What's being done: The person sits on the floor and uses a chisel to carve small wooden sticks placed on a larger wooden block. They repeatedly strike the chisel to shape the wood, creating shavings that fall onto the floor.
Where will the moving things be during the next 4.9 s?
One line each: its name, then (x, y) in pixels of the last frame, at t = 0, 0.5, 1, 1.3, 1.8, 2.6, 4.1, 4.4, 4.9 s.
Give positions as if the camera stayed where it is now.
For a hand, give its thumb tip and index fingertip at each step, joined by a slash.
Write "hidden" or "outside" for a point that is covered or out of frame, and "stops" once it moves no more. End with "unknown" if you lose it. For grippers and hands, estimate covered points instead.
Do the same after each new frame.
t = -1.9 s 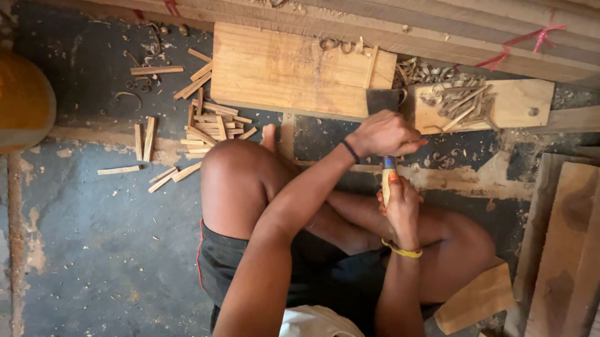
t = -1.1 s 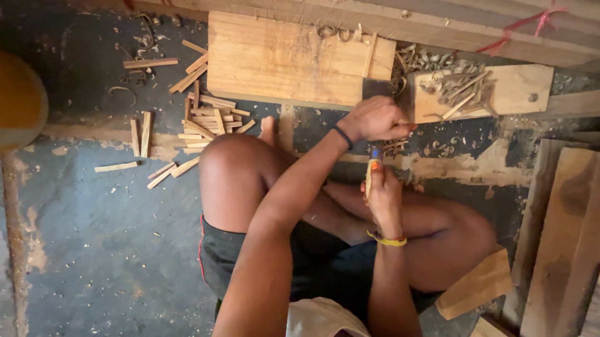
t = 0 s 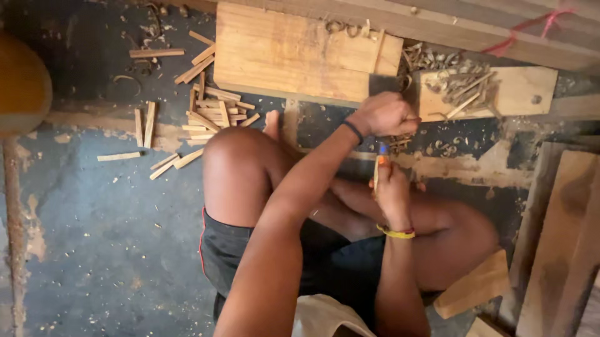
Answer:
wide-blade chisel with wooden handle and blue collar: (383, 137) (383, 135) (379, 135) (380, 133) (379, 129) (376, 121) (388, 105) (384, 100) (411, 123)
thin pale wooden stick: (377, 51) (377, 51) (377, 51) (377, 51) (377, 51) (377, 51) (377, 51) (377, 51) (381, 63)
left hand: (415, 125)/(403, 127) (415, 124)/(402, 126) (410, 124)/(394, 124) (411, 122)/(403, 123) (410, 122)/(405, 121) (409, 118)/(401, 114) (420, 96)/(407, 93) (423, 99)/(409, 97) (376, 89)/(374, 61)
right hand: (385, 159)/(376, 169) (384, 155)/(376, 173) (377, 155)/(372, 171) (377, 154)/(372, 170) (376, 152)/(371, 167) (373, 145)/(368, 157) (383, 119)/(378, 134) (381, 122)/(370, 134) (417, 144)/(397, 152)

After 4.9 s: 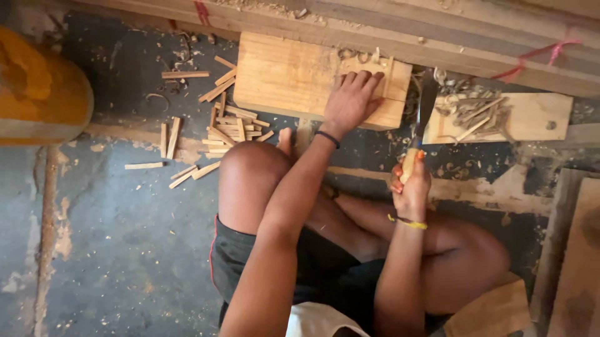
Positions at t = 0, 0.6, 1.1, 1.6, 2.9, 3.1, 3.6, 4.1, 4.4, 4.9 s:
wide-blade chisel with wooden handle and blue collar: (418, 133) (404, 154) (400, 152) (389, 146) (390, 115) (391, 110) (437, 138) (431, 158) (374, 120) (402, 107)
thin pale wooden stick: (388, 77) (382, 76) (382, 67) (382, 67) hidden hidden (382, 69) (360, 92) (341, 94) (353, 103)
left hand: (382, 100)/(381, 74) (378, 101)/(374, 85) (407, 115)/(403, 81) (429, 148)/(415, 142) (427, 107)/(412, 109) (424, 104)/(410, 106) (396, 98)/(379, 75) (359, 104)/(348, 102) (337, 115)/(329, 114) (341, 130)/(335, 124)
right hand: (424, 153)/(404, 161) (407, 175)/(395, 185) (401, 175)/(391, 184) (390, 173)/(380, 184) (385, 139)/(376, 148) (388, 134)/(377, 145) (431, 162)/(415, 169) (424, 180)/(409, 189) (368, 148)/(377, 149) (389, 133)/(400, 137)

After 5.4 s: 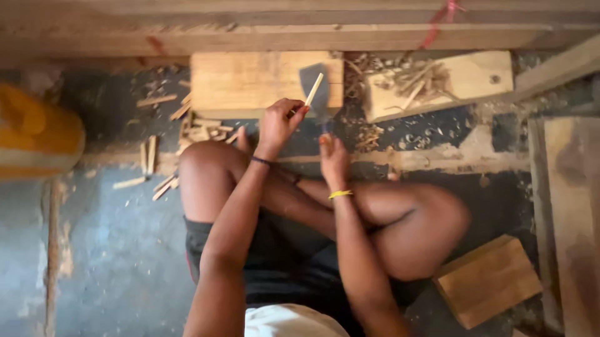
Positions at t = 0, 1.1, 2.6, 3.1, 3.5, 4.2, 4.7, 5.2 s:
wide-blade chisel with wooden handle and blue collar: (323, 115) (352, 127) (325, 117) (327, 125) (328, 127) (333, 120) (331, 125) (331, 129)
short flat wooden stick: (143, 158) (143, 158) (141, 154) hidden hidden (295, 64) (295, 68) (298, 63)
left hand: (304, 106)/(300, 102) (242, 158)/(242, 160) (143, 162)/(131, 156) (148, 132)/(155, 124) (276, 76)/(276, 79) (285, 76)/(282, 49) (295, 87)/(284, 60) (323, 105)/(313, 69)
right hand: (321, 137)/(325, 142) (346, 149)/(347, 162) (315, 140)/(322, 145) (325, 148)/(340, 149) (328, 149)/(343, 155) (327, 145)/(329, 151) (322, 151)/(325, 154) (338, 146)/(332, 152)

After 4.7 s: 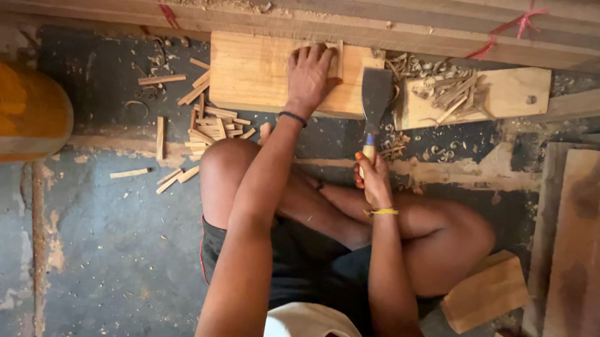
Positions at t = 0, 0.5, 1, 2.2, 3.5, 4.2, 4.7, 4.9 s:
wide-blade chisel with wooden handle and blue collar: (372, 127) (378, 134) (355, 132) (350, 122) (388, 116) (363, 132) (356, 126) (356, 122)
short flat wooden stick: (340, 60) (337, 48) stops
left hand: (340, 82)/(334, 51) (382, 111)/(379, 69) (390, 125)/(374, 125) (384, 114)/(362, 114) (426, 111)/(408, 109) (391, 125)/(389, 121) (385, 113)/(374, 112) (386, 106)/(367, 109)
right hand: (359, 154)/(361, 158) (384, 153)/(375, 159) (362, 159)/(355, 165) (350, 145)/(342, 155) (392, 135)/(377, 146) (373, 153)/(364, 163) (363, 146)/(354, 158) (360, 144)/(352, 151)

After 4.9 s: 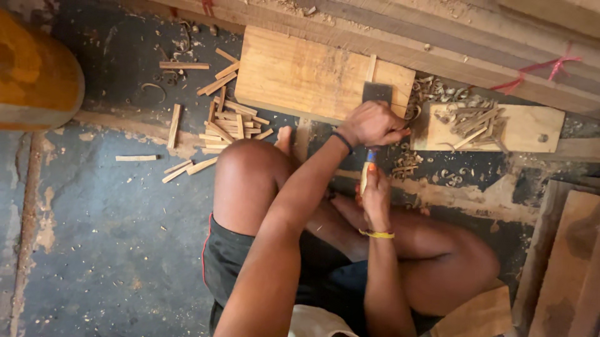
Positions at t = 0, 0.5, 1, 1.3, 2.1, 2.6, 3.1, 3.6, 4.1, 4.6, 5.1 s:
wide-blade chisel with wooden handle and blue collar: (372, 143) (374, 131) (376, 125) (377, 124) (389, 153) (386, 157) (386, 158) (388, 163) (378, 155) (378, 155) (371, 151)
short flat wooden stick: (370, 72) (370, 72) (370, 72) (372, 74) (375, 80) (378, 86) (377, 85) (375, 83) (381, 71) stops
left hand: (407, 133)/(386, 132) (403, 122)/(395, 121) (408, 115)/(404, 114) (410, 116)/(401, 113) (365, 104)/(368, 79) (370, 110)/(375, 93) (371, 106)/(379, 85) (378, 107)/(376, 73) (419, 161)/(404, 151) (419, 155)/(402, 149) (408, 148)/(391, 143)
right hand: (374, 165)/(363, 172) (372, 155)/(362, 163) (372, 147)/(363, 153) (372, 144)/(361, 152) (386, 173)/(375, 179) (383, 175)/(373, 182) (383, 177)/(373, 185) (388, 183)/(377, 189) (383, 180)/(370, 189) (381, 177)/(368, 188) (368, 174)/(357, 181)

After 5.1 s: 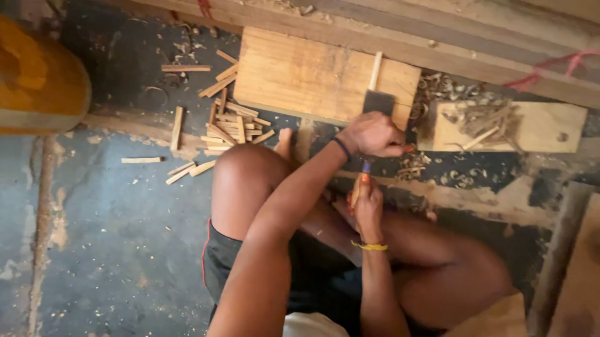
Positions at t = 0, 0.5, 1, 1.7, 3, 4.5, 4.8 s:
wide-blade chisel with wooden handle and blue collar: (370, 152) (370, 125) (370, 131) (367, 121) (382, 158) (374, 155) (375, 155)
left hand: (407, 149)/(391, 144) (411, 118)/(400, 117) (413, 129)/(396, 121) (395, 124)/(391, 116) (404, 140)/(404, 105) (411, 153)/(389, 148) (410, 152)/(390, 147)
right hand: (368, 175)/(357, 182) (371, 148)/(360, 159) (372, 152)/(360, 165) (373, 143)/(357, 153) (383, 178)/(372, 184) (379, 177)/(368, 186) (379, 178)/(367, 184)

